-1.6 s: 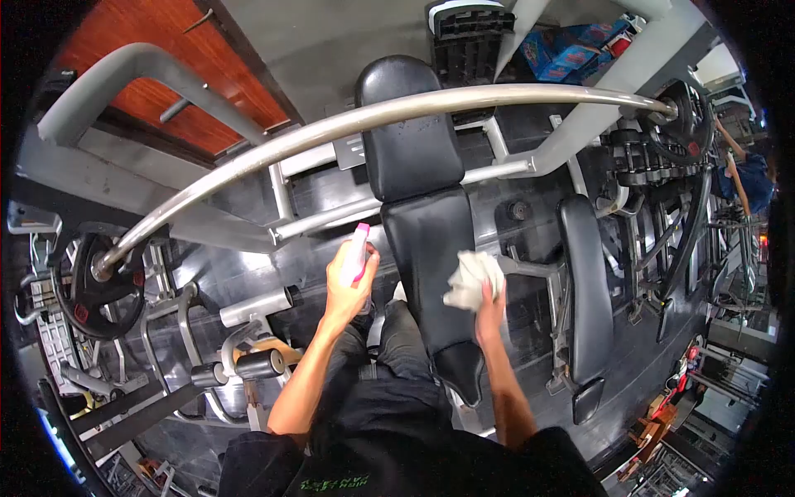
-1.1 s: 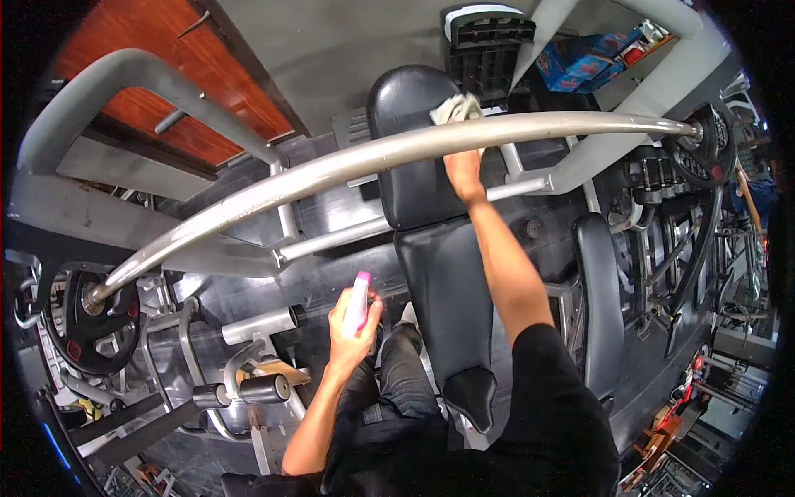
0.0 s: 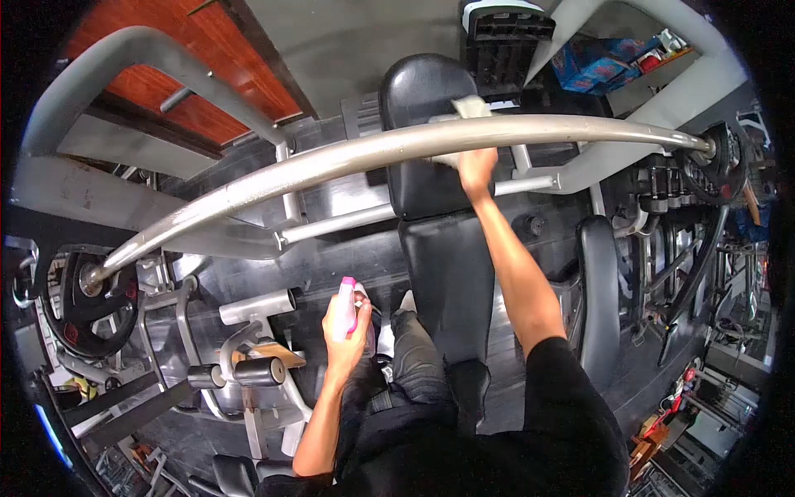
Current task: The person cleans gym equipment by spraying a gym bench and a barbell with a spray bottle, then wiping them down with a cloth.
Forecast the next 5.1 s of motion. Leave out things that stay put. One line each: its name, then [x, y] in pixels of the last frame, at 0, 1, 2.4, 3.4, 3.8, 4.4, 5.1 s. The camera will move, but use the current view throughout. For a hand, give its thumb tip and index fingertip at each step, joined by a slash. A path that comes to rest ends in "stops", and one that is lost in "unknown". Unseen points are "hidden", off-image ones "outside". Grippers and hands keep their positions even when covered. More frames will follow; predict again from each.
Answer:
spray bottle with pink and white nozzle: [345, 307] [339, 322] [362, 318] [371, 329] [349, 339] [360, 311] [389, 318]
off-white cleaning cloth: [465, 113] [389, 165] [523, 156] [509, 207] [412, 258] [405, 283] [462, 239]
left hand: [367, 305]/[360, 297] [359, 320]/[352, 311] [382, 319]/[376, 311] [389, 332]/[385, 324] [369, 342]/[364, 334] [371, 316]/[369, 310] [402, 319]/[397, 313]
right hand: [461, 135]/[466, 120] [376, 181]/[374, 166] [513, 163]/[525, 149] [494, 225]/[501, 214] [413, 295]/[403, 278] [415, 284]/[419, 272] [466, 245]/[475, 213]

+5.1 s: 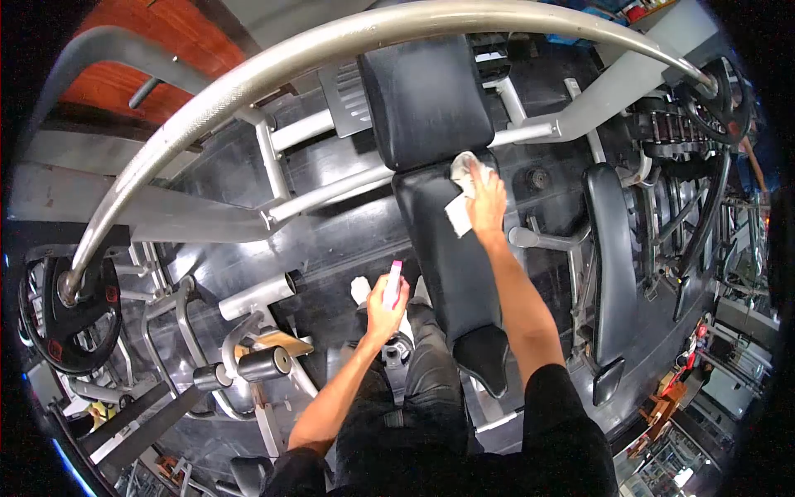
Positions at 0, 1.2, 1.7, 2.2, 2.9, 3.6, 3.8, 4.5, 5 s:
spray bottle with pink and white nozzle: [393, 285] [397, 302] [393, 306] [398, 307] [391, 308] [387, 303] [388, 305] [379, 309] [375, 310]
off-white cleaning cloth: [465, 189] [460, 170] [413, 195] [465, 183] [454, 205] [446, 204] [421, 185] [390, 191] [378, 225]
left hand: [407, 283]/[401, 277] [410, 302]/[406, 294] [405, 306]/[401, 298] [410, 308]/[405, 299] [406, 306]/[401, 299] [400, 302]/[397, 298] [401, 303]/[398, 298] [391, 308]/[387, 303] [388, 309]/[385, 303]
right hand: [470, 196]/[476, 159] [468, 179]/[456, 161] [427, 206]/[409, 187] [468, 208]/[470, 178] [470, 217]/[452, 192] [456, 217]/[446, 185] [431, 209]/[416, 183] [402, 210]/[386, 199] [390, 232]/[386, 228]

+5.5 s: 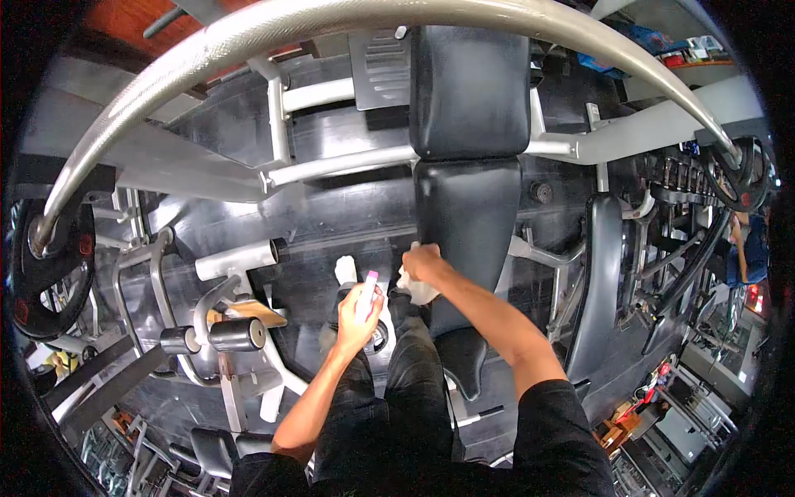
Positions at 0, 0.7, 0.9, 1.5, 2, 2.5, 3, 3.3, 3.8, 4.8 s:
spray bottle with pink and white nozzle: [365, 297] [371, 300] [384, 301] [414, 305] [427, 297] [436, 296] [404, 292] [412, 290] [413, 287] [405, 292]
off-white cleaning cloth: [416, 283] [422, 207] [487, 184] [477, 230] [488, 177] [474, 272] [526, 154] [510, 199] [525, 130] [510, 232]
left hand: [381, 296]/[378, 290] [386, 300]/[383, 294] [398, 301]/[395, 294] [428, 304]/[426, 298] [442, 297]/[440, 293] [451, 297]/[448, 290] [421, 294]/[416, 281] [428, 289]/[423, 280] [431, 288]/[426, 278] [422, 292]/[416, 280]
right hand: [408, 262]/[410, 259] [443, 215]/[420, 202] [510, 193]/[489, 169] [480, 249]/[481, 220] [486, 204]/[491, 177] [475, 270]/[477, 252] [521, 172]/[531, 154] [509, 217]/[514, 194] [521, 159]/[529, 131] [506, 242]/[510, 234]

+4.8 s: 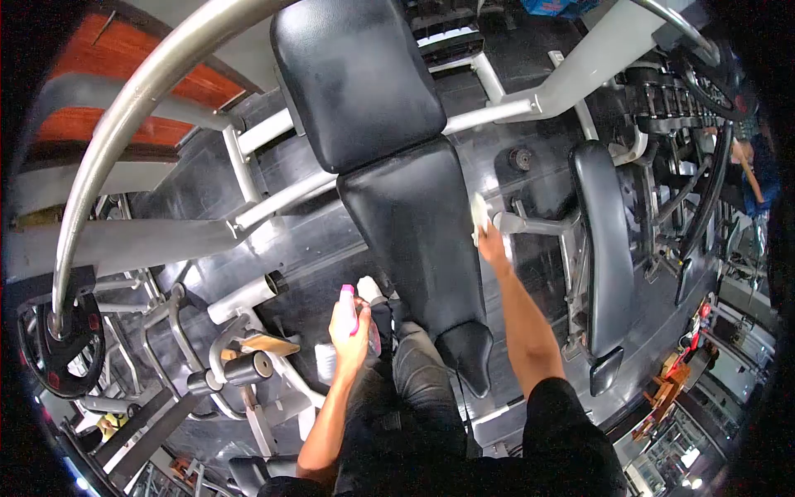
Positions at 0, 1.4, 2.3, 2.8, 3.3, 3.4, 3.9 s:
spray bottle with pink and white nozzle: [348, 312] [350, 324] [332, 332] [327, 329] [335, 334] [336, 336] [337, 350]
off-white cleaning cloth: [479, 215] [479, 259] [455, 304] [434, 209] [452, 221] [416, 171] [432, 291]
left hand: [365, 308]/[356, 297] [369, 323]/[358, 306] [348, 332]/[340, 315] [344, 328]/[334, 314] [352, 332]/[344, 321] [354, 335]/[345, 322] [352, 344]/[345, 337]
right hand: [477, 226]/[481, 217] [461, 273]/[473, 261] [452, 293]/[461, 290] [427, 237]/[419, 214] [438, 233]/[445, 224] [409, 200]/[403, 182] [434, 308]/[422, 295]

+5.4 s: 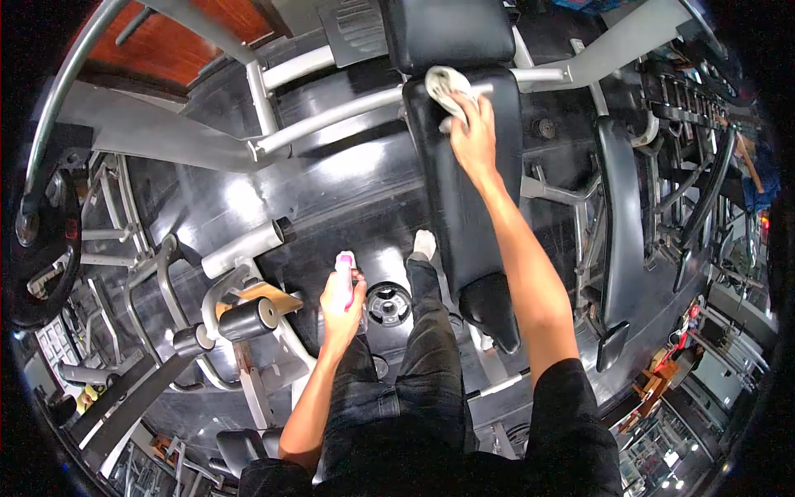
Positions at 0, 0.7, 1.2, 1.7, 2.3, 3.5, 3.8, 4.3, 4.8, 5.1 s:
spray bottle with pink and white nozzle: [344, 282] [342, 281] [343, 284] [339, 284] [341, 286] [331, 292] [327, 296] [329, 294] [334, 285] [339, 267]
off-white cleaning cloth: [451, 93] [460, 224] [445, 108] [445, 108] [444, 117] [437, 101] [434, 101] [420, 167] [428, 184] [370, 104]
left hand: [361, 282]/[356, 275] [360, 279]/[353, 270] [360, 281]/[353, 272] [355, 284]/[349, 273] [359, 283]/[353, 277] [348, 289]/[342, 284] [343, 291]/[337, 286] [346, 290]/[340, 285] [350, 279]/[345, 275] [354, 265]/[349, 258]
right hand: [459, 122]/[454, 100] [467, 238]/[461, 225] [442, 129]/[444, 108] [438, 134]/[446, 110] [441, 147]/[442, 123] [440, 131]/[445, 88] [449, 127]/[438, 89] [444, 166]/[415, 153] [424, 203]/[423, 193] [391, 115]/[378, 113]

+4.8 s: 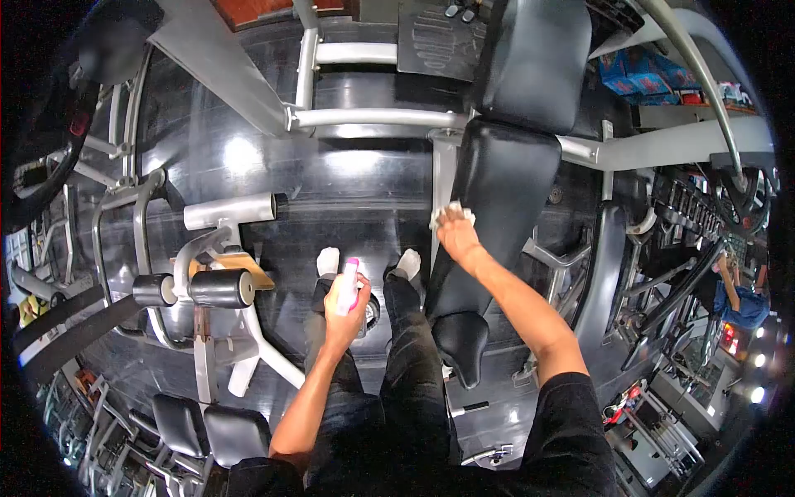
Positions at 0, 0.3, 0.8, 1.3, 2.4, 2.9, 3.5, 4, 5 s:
spray bottle with pink and white nozzle: [348, 286] [359, 271] [359, 277] [353, 276] [340, 277] [356, 275] [372, 283] [342, 301] [381, 313]
off-white cleaning cloth: [450, 215] [435, 125] [427, 250] [427, 251] [466, 139] [458, 281] [444, 286] [459, 202] [453, 267]
left hand: [366, 285]/[362, 280] [375, 273]/[372, 265] [374, 280]/[371, 272] [369, 277]/[364, 270] [357, 277]/[354, 273] [373, 278]/[370, 273] [388, 285]/[384, 279] [358, 304]/[355, 297] [393, 316]/[390, 310]
right hand: [441, 231]/[442, 221] [451, 143]/[439, 136] [433, 237]/[430, 236] [432, 250]/[432, 244] [483, 182]/[467, 158] [473, 286]/[465, 275] [448, 296]/[439, 286] [462, 235]/[455, 217] [460, 291]/[453, 283]

